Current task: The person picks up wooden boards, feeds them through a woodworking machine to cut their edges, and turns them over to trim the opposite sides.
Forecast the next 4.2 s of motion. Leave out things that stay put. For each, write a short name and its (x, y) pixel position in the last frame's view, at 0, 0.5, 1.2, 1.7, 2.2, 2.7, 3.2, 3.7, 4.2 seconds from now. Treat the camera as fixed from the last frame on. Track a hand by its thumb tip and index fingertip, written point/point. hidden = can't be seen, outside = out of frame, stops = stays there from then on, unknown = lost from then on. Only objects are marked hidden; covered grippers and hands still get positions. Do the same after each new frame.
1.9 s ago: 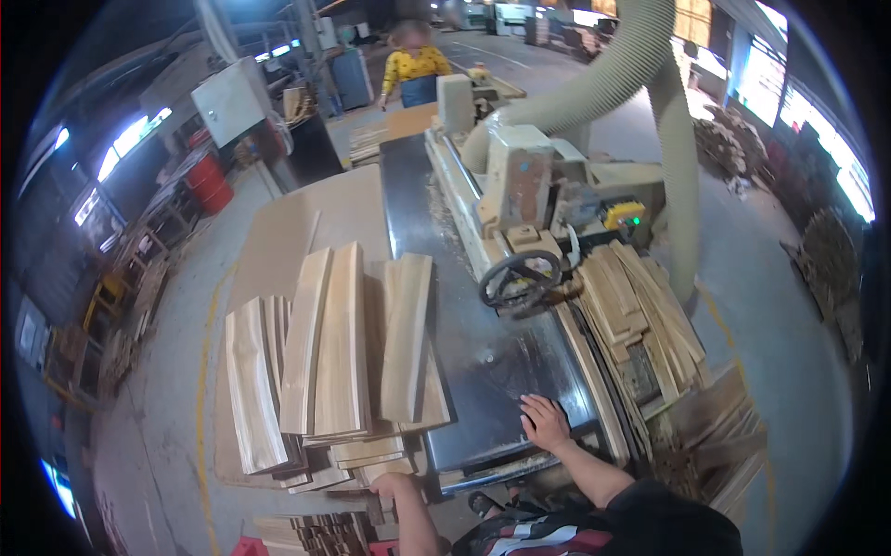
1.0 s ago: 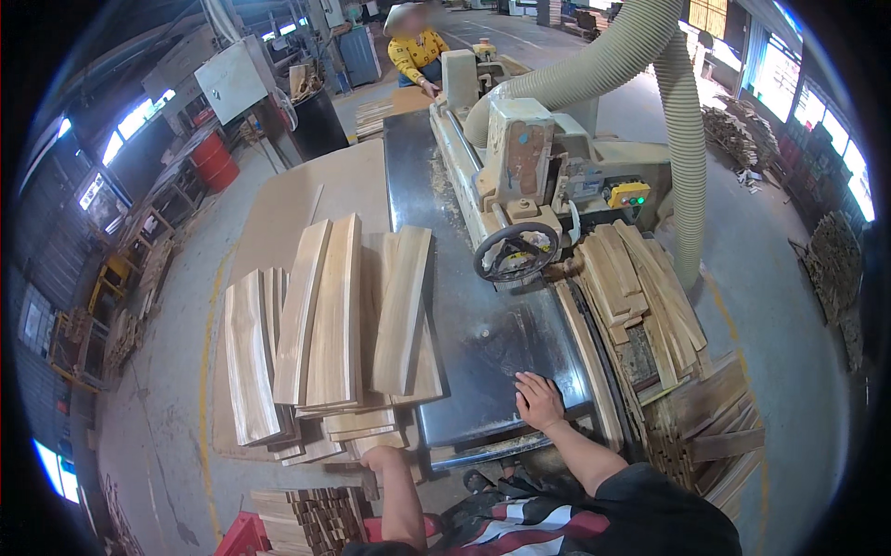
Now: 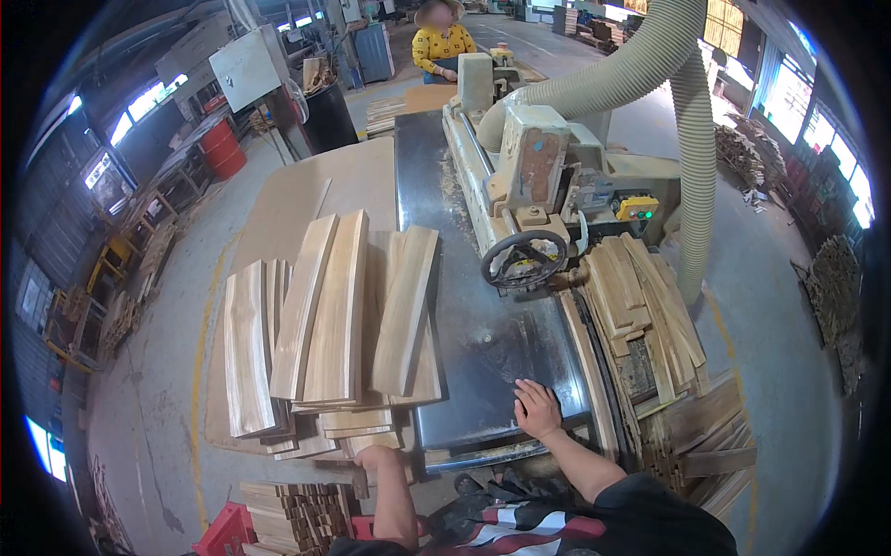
left hand: (360, 450)/(365, 455) (426, 427)/(425, 426) (420, 332)/(400, 302) (424, 340)/(404, 308) (420, 341)/(403, 309) (423, 343)/(404, 308) (420, 347)/(410, 316) (418, 352)/(412, 318) (417, 354)/(413, 316)

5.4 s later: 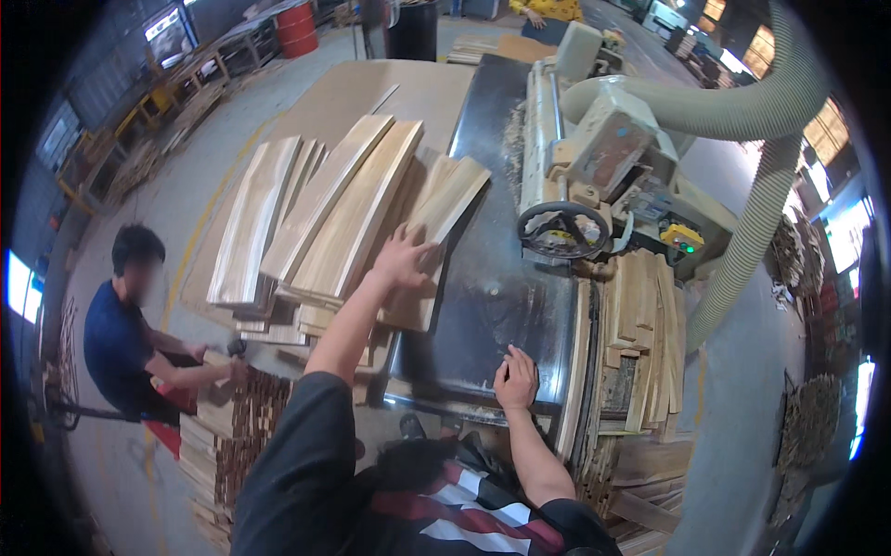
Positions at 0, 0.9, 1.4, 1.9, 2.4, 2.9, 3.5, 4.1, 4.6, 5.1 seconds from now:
left hand: (419, 281)/(432, 246) (415, 289)/(429, 253) (417, 282)/(431, 255) (416, 281)/(427, 253) (416, 280)/(428, 252) (411, 289)/(425, 255) (416, 285)/(429, 253) (418, 277)/(426, 246) (434, 272)/(431, 243) (428, 268)/(421, 256)

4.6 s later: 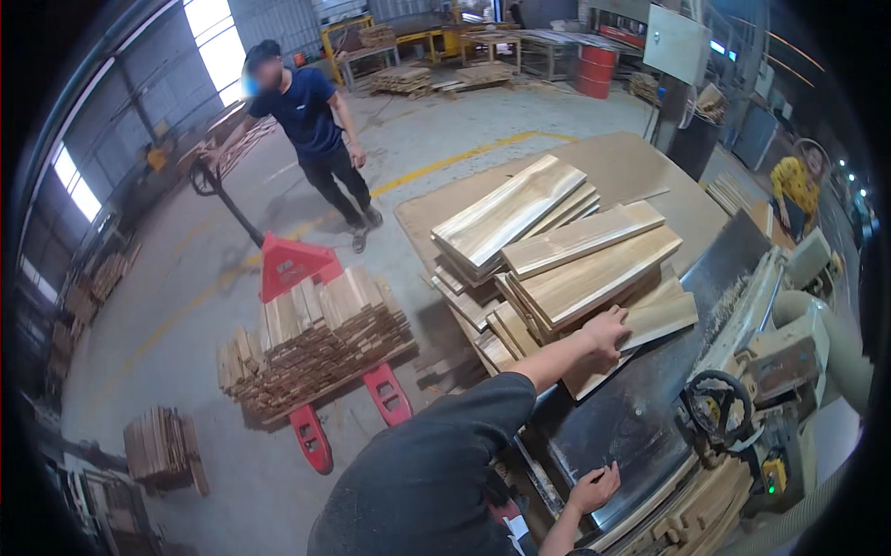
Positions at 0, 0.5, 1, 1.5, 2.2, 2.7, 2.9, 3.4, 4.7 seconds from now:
left hand: (614, 358)/(628, 335) (614, 351)/(615, 338) (599, 346)/(618, 325) (611, 334)/(615, 329) (599, 328)/(601, 322) (609, 324)/(612, 313) (603, 313)/(609, 308) (604, 314)/(609, 310) (622, 318)/(627, 314)
right hand: (604, 469)/(606, 467) (593, 457)/(599, 451) (587, 463)/(589, 462) (597, 462)/(599, 461) (592, 452)/(593, 453) (590, 462)/(591, 462) (593, 462)/(594, 461) (594, 466)/(598, 464) (615, 470)/(618, 466)

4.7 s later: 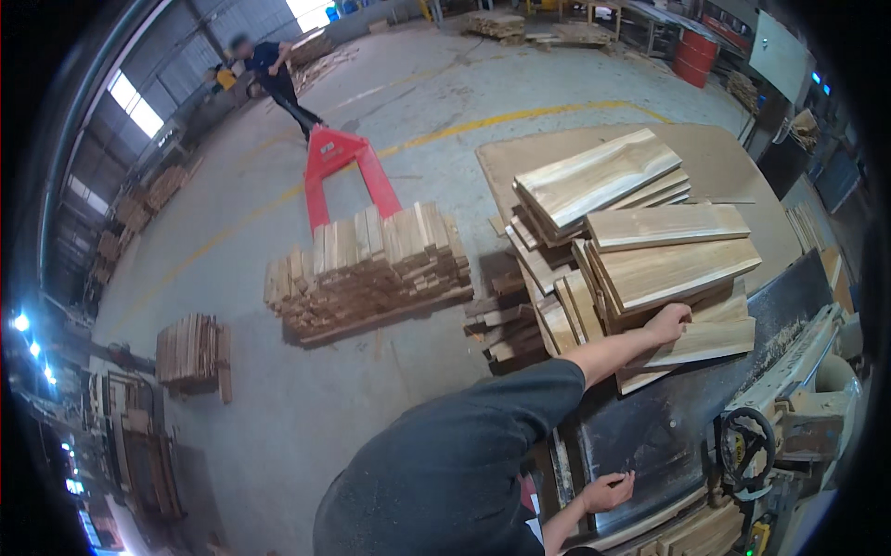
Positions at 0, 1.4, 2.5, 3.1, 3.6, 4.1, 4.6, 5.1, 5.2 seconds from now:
left hand: (680, 320)/(686, 316) (670, 317)/(673, 316) (674, 328)/(675, 325) (679, 331)/(675, 326) (679, 335)/(676, 332) (660, 307)/(656, 306) (665, 316)/(662, 312) (671, 325)/(668, 319) (672, 324)/(668, 320)
right hand: (626, 474)/(630, 470) (613, 470)/(617, 468) (614, 471)/(616, 470) (622, 472)/(626, 469) (621, 476)/(625, 474) (611, 461)/(615, 460) (609, 465)/(612, 464) stops

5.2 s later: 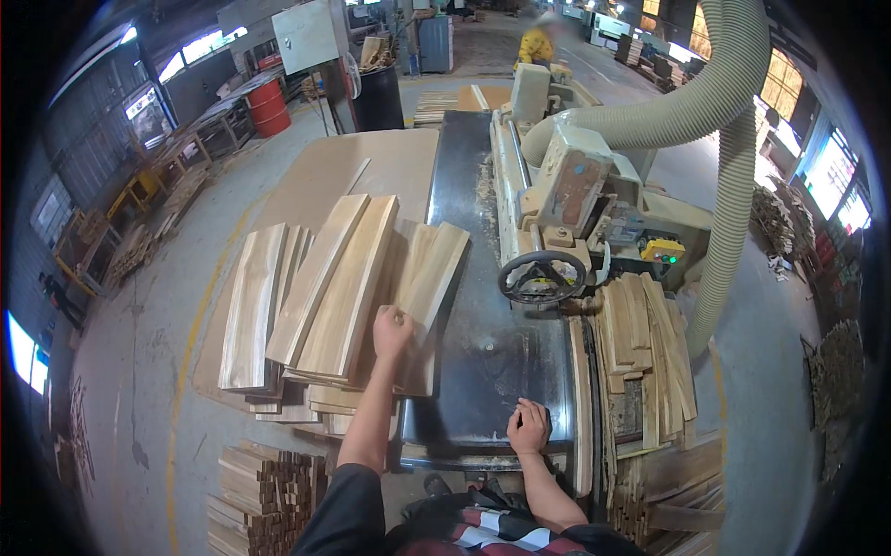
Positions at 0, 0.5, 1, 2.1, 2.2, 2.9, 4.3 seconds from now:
left hand: (406, 315)/(402, 316) (400, 312)/(398, 308) (395, 312)/(393, 306) (413, 313)/(411, 311) (429, 309)/(428, 304) (416, 303)/(410, 300) (423, 341)/(414, 307)
right hand: (518, 411)/(519, 408) (517, 413)/(518, 408) (517, 411)/(518, 407) (522, 406)/(528, 377) (548, 414)/(541, 361) (487, 434)/(468, 431) (514, 399)/(513, 391)

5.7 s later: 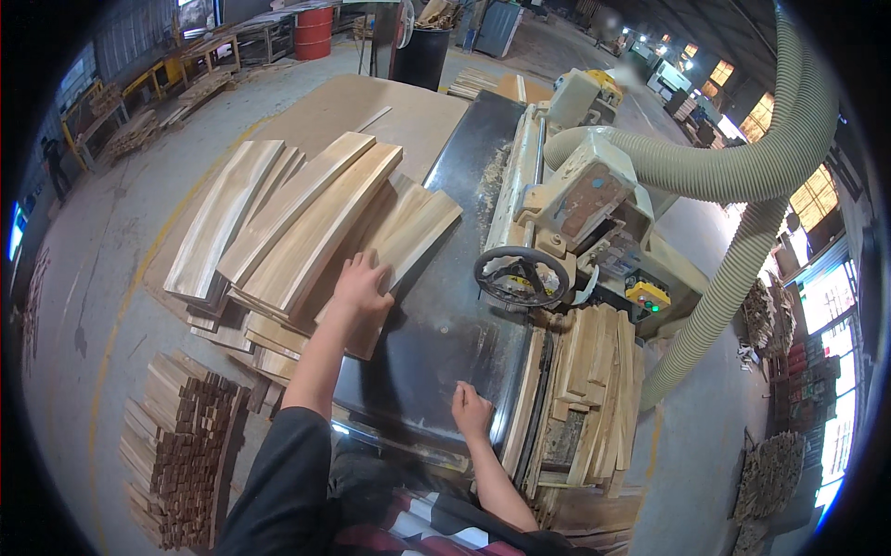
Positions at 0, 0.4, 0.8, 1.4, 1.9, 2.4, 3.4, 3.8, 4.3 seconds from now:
light wooden board: (404, 247) (404, 247) (404, 247) (404, 247) (404, 247) (404, 247) (445, 381) (496, 384) (496, 387)
left hand: (386, 300)/(387, 268) (388, 300)/(389, 265) (388, 297)/(386, 265) (390, 295)/(387, 265) (390, 295)/(387, 266) (389, 294)/(381, 267) (430, 435)/(430, 413) (467, 435)/(476, 411) (485, 431)/(474, 394)
right hand: (460, 387)/(460, 383) (461, 386)/(461, 381) (458, 388)/(458, 383) (459, 387)/(459, 382) (460, 387)/(460, 382) (459, 387)/(459, 382) (439, 428)/(451, 416) (459, 447)/(477, 430) (466, 445)/(479, 428)

